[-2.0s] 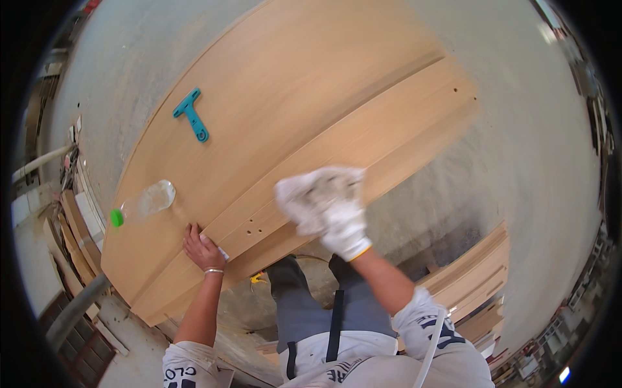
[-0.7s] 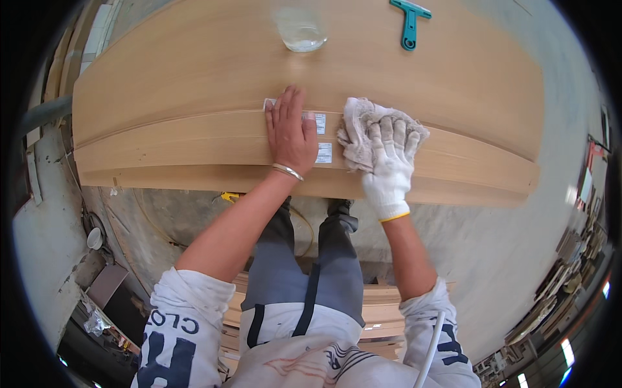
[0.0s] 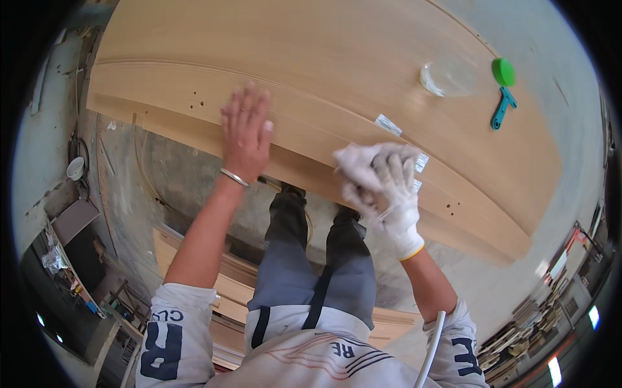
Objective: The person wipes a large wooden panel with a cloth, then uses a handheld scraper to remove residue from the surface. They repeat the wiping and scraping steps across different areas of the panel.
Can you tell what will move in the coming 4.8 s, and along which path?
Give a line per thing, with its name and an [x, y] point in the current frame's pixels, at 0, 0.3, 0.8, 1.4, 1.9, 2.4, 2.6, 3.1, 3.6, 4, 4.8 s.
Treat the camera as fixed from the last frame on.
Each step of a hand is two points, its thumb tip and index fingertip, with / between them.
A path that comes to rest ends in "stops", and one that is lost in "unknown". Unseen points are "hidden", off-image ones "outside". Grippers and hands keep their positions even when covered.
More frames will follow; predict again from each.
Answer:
off-white wiping cloth: [374, 175] [262, 139] [267, 154] [332, 156] [364, 162] [360, 183] [244, 140] [237, 92] [336, 179] [481, 162] [431, 68]
clear plastic bottle with green cap: [462, 77] [462, 77] [462, 77] [462, 77] [462, 77] [462, 77] [462, 77] [462, 77] [462, 77] [469, 74] outside
left hand: [266, 123]/[260, 92] [232, 107]/[231, 79] unknown
right hand: [368, 182]/[373, 152] [275, 169]/[265, 145] [281, 178]/[273, 158] [315, 177]/[323, 139] [331, 169]/[349, 137] [325, 188]/[346, 164] [244, 169]/[251, 137] [229, 118]/[233, 87] [335, 204]/[337, 173] [489, 180]/[480, 156] [461, 83]/[433, 61]

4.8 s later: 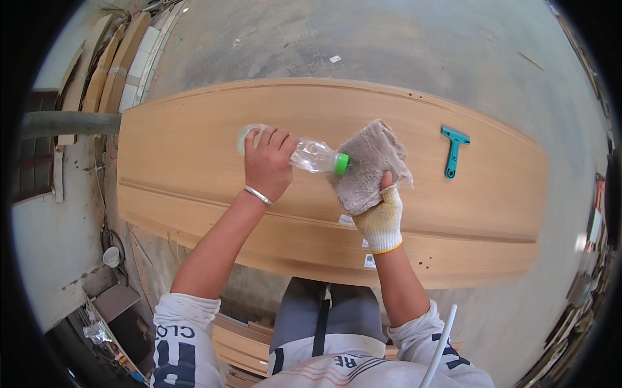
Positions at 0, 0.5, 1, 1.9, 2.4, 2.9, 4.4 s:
off-white wiping cloth: [369, 167] [393, 196] [245, 229] [242, 237] [185, 220] [140, 205] [128, 186]
left hand: [287, 153]/[295, 139] [305, 177]/[285, 155] [359, 273]/[364, 257] [373, 240]/[383, 227] [355, 261]/[358, 242] [253, 222]/[260, 200] [222, 195]/[220, 177]
right hand: [395, 171]/[373, 156] [414, 198]/[396, 182] [241, 243]/[227, 231] [243, 247]/[228, 242] [187, 232]/[180, 225] [142, 215]/[134, 209] [129, 196]/[124, 187]

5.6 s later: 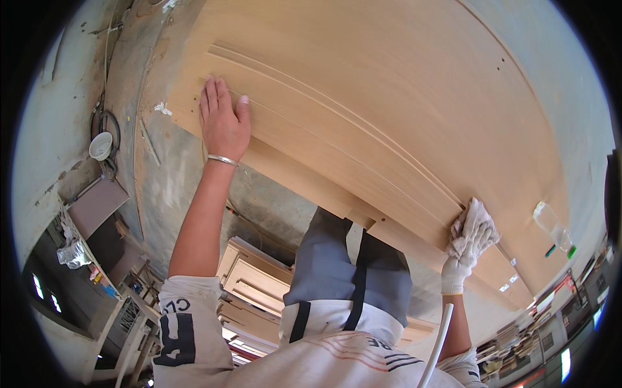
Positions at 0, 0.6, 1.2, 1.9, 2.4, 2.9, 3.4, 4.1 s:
off-white wiping cloth: [473, 231] [477, 224] [478, 223] [495, 245] stops
teal handheld scraper: [554, 253] [554, 253] [554, 253] [554, 253] [559, 239] [528, 271] [432, 250] [393, 214]
long narrow wooden strip with holes: [462, 252] [470, 262] [470, 262] [479, 266] stops
left hand: [242, 97]/[224, 77] [240, 73]/[219, 54] [322, 155]/[309, 123] [304, 143]/[297, 120] [415, 218]/[419, 193] [428, 243]/[436, 219] [455, 270]/[462, 258] [466, 256]/[476, 250]
right hand: [462, 237]/[477, 221] [465, 229]/[483, 212] [469, 228]/[480, 211] [496, 264]/[516, 247] [552, 242]/[558, 242] [512, 282]/[530, 261] [442, 262]/[435, 239] [415, 231]/[401, 203]

